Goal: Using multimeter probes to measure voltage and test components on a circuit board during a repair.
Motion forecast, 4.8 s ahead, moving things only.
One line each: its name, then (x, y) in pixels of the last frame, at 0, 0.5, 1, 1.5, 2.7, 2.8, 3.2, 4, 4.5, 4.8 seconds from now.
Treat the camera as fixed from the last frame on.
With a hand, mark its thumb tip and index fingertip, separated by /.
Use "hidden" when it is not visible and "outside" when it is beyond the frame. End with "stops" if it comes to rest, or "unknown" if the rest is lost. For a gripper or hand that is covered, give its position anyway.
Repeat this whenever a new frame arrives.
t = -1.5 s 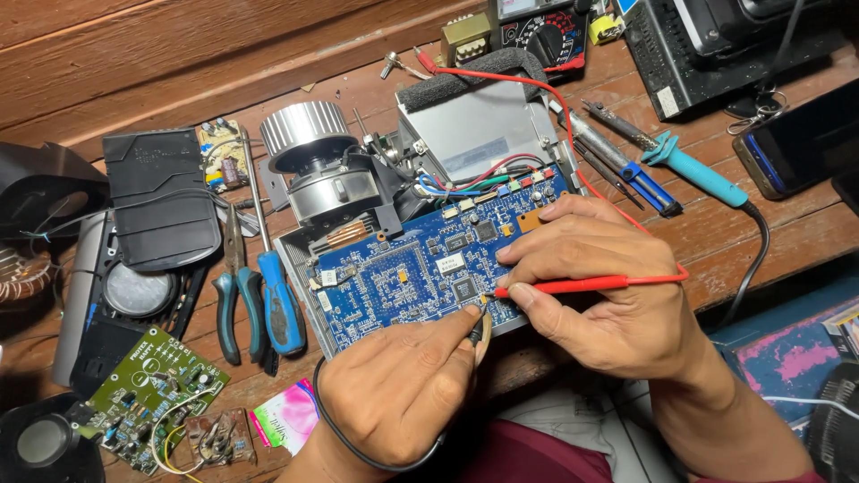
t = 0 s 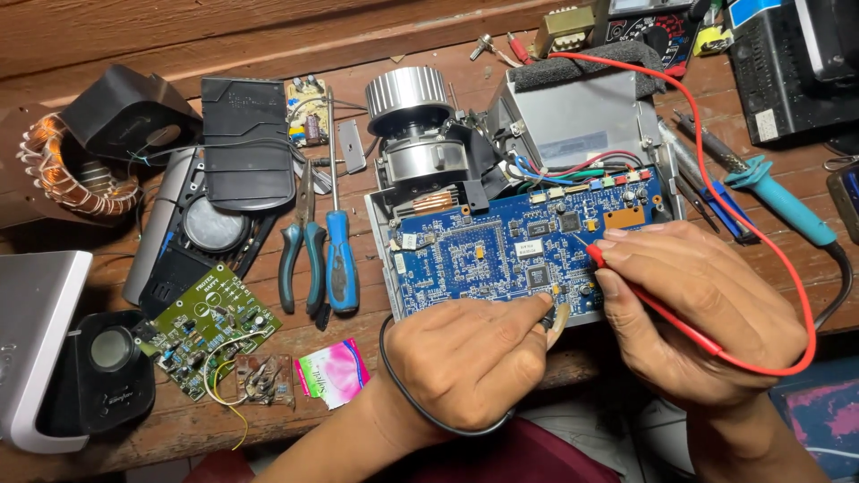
red multimeter probe: (655, 303) (637, 277) (635, 281) (631, 281) (640, 280) (638, 279) (634, 278) (633, 280) (633, 279) (646, 277)
black multimeter probe with taped tip: (550, 329) (551, 328) (552, 329) (554, 328) (555, 325) (554, 325) (554, 325) (555, 326) (554, 326) (510, 361)
left hand: (546, 330)/(532, 344) (545, 332)/(530, 349) (547, 334)/(531, 345) (555, 334)/(541, 339) (548, 334)/(537, 341) (549, 337)/(539, 340) (549, 335)/(537, 341) (558, 339)/(542, 340) (554, 337)/(542, 340) (539, 364)/(532, 355)
right hand: (605, 266)/(606, 254) (589, 245)/(589, 233) (584, 251)/(585, 236) (587, 259)/(582, 241) (596, 250)/(593, 234) (594, 251)/(589, 235) (590, 250)/(585, 234) (591, 255)/(585, 238) (591, 253)/(585, 235) (597, 249)/(595, 232)

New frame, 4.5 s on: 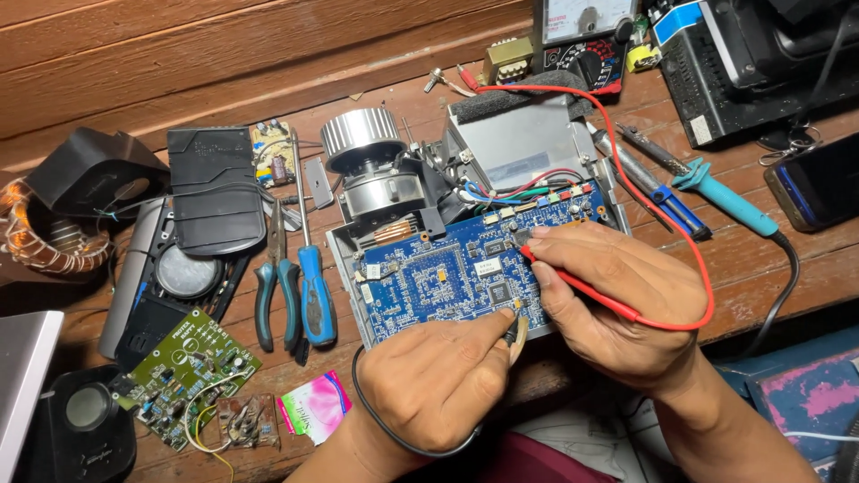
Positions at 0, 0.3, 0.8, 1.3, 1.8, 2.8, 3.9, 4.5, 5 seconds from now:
red multimeter probe: (581, 286) (593, 283) (568, 256) (555, 258) (547, 257) (548, 258) (545, 259) (642, 356) (616, 327)
black multimeter probe with taped tip: (513, 338) (469, 377) (398, 271) (407, 272) (406, 270) (406, 271) (405, 271) (395, 281) (422, 264)
left hand: (513, 349)/(504, 352) (496, 377)/(489, 369) (434, 268)/(429, 270) (438, 259)/(437, 263) (436, 257)/(431, 260) (434, 262)/(431, 262) (432, 264)/(434, 260) (420, 269)/(422, 268) (433, 259)/(439, 258)
right hand: (541, 265)/(533, 249) (547, 261)/(543, 245) (517, 251)/(513, 249) (508, 254)/(498, 249) (503, 251)/(494, 246) (507, 258)/(495, 248) (506, 257)/(495, 248) (655, 370)/(596, 325) unknown

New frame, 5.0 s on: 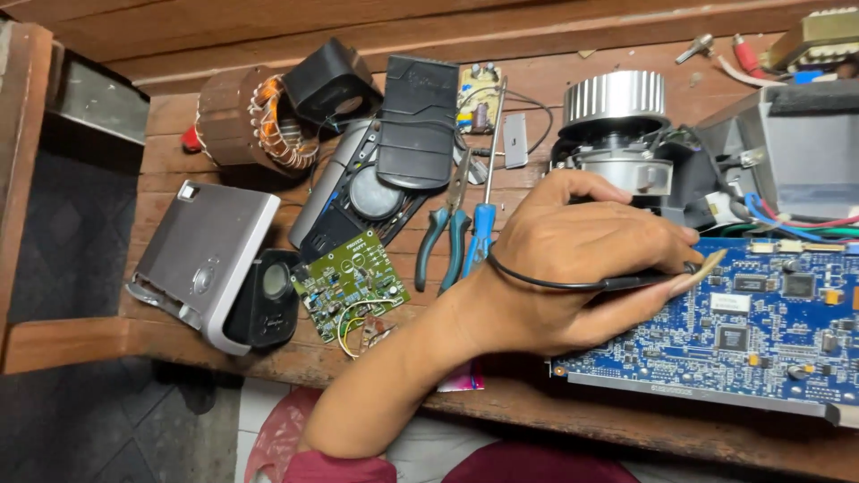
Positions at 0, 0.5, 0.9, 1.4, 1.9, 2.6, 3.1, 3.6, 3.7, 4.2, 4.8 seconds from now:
black multimeter probe with taped tip: (658, 276) (652, 279) (636, 277) (637, 279) (635, 281) (642, 287) (644, 288) (638, 286) stops
left hand: (682, 278)/(681, 276) (677, 278)/(684, 272) (671, 277)/(675, 274) (671, 285)/(675, 282) (671, 287)/(673, 287) (673, 289)/(681, 289) (680, 293)/(684, 296) (680, 295)/(683, 295) (678, 296)/(677, 293) stops

